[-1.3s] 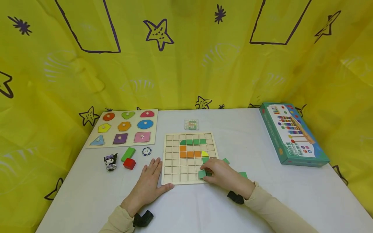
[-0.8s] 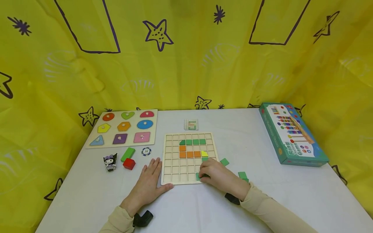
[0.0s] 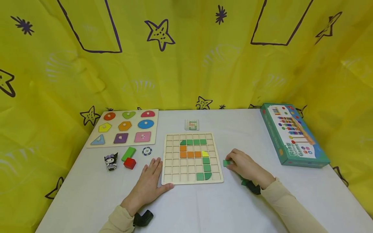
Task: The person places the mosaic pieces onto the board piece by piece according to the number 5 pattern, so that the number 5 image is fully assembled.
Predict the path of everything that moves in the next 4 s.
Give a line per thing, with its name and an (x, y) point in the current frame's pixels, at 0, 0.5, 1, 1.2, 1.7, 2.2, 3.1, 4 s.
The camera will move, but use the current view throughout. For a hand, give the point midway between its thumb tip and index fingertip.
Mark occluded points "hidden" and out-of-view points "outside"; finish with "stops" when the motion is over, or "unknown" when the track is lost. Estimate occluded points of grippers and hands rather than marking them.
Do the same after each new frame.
green square mosaic tile: (227, 163) (204, 171) (192, 176) stops
right hand: (230, 165) (208, 173) (195, 180) (195, 180) (237, 170) (248, 174) (247, 175) (245, 173)

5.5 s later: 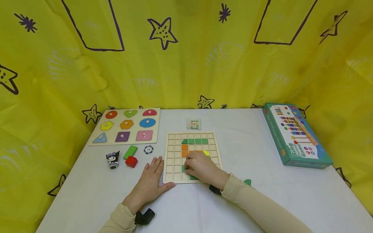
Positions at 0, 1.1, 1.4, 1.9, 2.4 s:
green quarter-circle mosaic tile: (248, 182) (248, 179) (243, 176) (225, 170) (188, 172)
right hand: (189, 171) (250, 184) (246, 180) (228, 172) (191, 175)

